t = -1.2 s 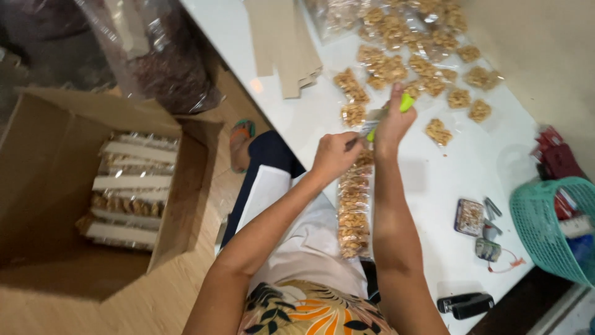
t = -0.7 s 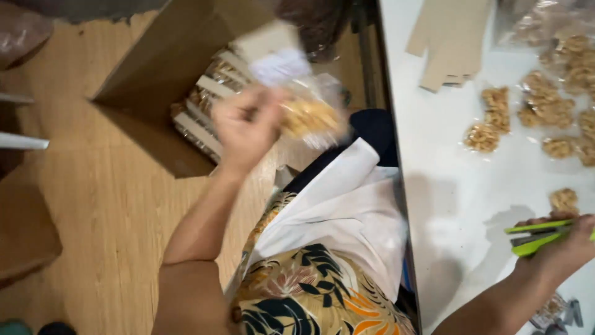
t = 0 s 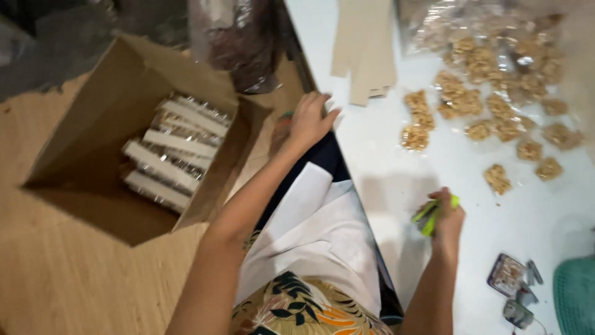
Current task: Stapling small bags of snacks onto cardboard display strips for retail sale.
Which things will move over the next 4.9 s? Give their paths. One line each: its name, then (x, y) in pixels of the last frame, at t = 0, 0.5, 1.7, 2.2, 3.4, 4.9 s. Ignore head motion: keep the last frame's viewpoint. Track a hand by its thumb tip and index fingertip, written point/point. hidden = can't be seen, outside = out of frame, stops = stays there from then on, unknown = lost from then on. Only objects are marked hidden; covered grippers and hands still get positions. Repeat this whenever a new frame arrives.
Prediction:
lime green stapler: (432, 214) (419, 165) (436, 171) (440, 179) (481, 168) (462, 167)
labeled cardboard display strip: (361, 51) (368, 57) (435, 94) (440, 97) (420, 102) (517, 117)
small clear snack bag: (415, 138) (415, 138) (393, 176) (396, 183) (387, 191) (408, 190)
small clear snack bag: (497, 179) (497, 179) (497, 179) (497, 179) (497, 179) (411, 183)
left hand: (339, 110)/(331, 97) (358, 103)/(352, 102) (400, 158)/(401, 149) (405, 161)/(405, 150) (390, 169)/(383, 161) (429, 171)/(428, 170)
right hand: (445, 188)/(430, 196) (418, 166)/(425, 152) (415, 165)/(419, 158) (413, 173)/(424, 160) (471, 150)/(494, 165) (502, 139)/(472, 141)

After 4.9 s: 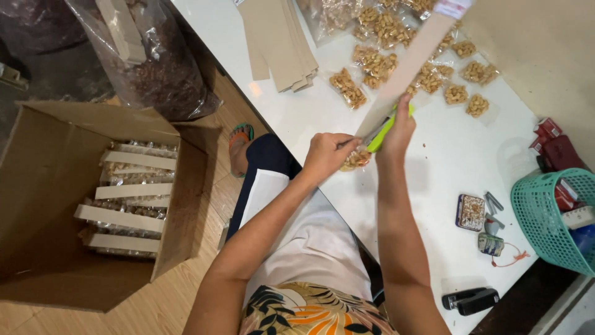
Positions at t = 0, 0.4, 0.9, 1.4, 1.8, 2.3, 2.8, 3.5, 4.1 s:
lime green stapler: (387, 128) (379, 126) (365, 95) (377, 151) (379, 176) (368, 129) (385, 121) (377, 98) (377, 122)
labeled cardboard display strip: (407, 70) (385, 68) (305, 89) (313, 78) (311, 78) (338, 72) (363, 67) (326, 85) (344, 76)
small clear snack bag: (351, 165) (339, 167) (329, 169) (331, 169) (330, 170) (334, 173) (335, 170) (340, 178) (339, 180)
small clear snack bag: (358, 156) (352, 161) (331, 157) (331, 157) (330, 155) (336, 166) (339, 164) (341, 168) (340, 172)
small clear snack bag: (353, 96) (353, 96) (350, 100) (367, 143) (367, 166) (341, 153) (344, 152) (341, 156) (343, 161)
small clear snack bag: (373, 80) (373, 80) (373, 80) (373, 80) (373, 80) (373, 80) (373, 80) (373, 80) (346, 148)
left hand: (358, 142)/(358, 141) (353, 139)/(354, 145) (316, 141)/(318, 142) (319, 138)/(317, 136) (317, 140)/(315, 136) (326, 143)/(330, 135) (340, 139)/(340, 137) (329, 140)/(330, 140) (329, 138)/(332, 130)
right hand: (407, 94)/(389, 102) (389, 89)/(376, 102) (351, 104)/(366, 96) (368, 156)/(372, 142) (369, 179)/(376, 167) (347, 137)/(353, 129) (400, 93)/(380, 108) (370, 108)/(382, 89) (355, 129)/(360, 121)

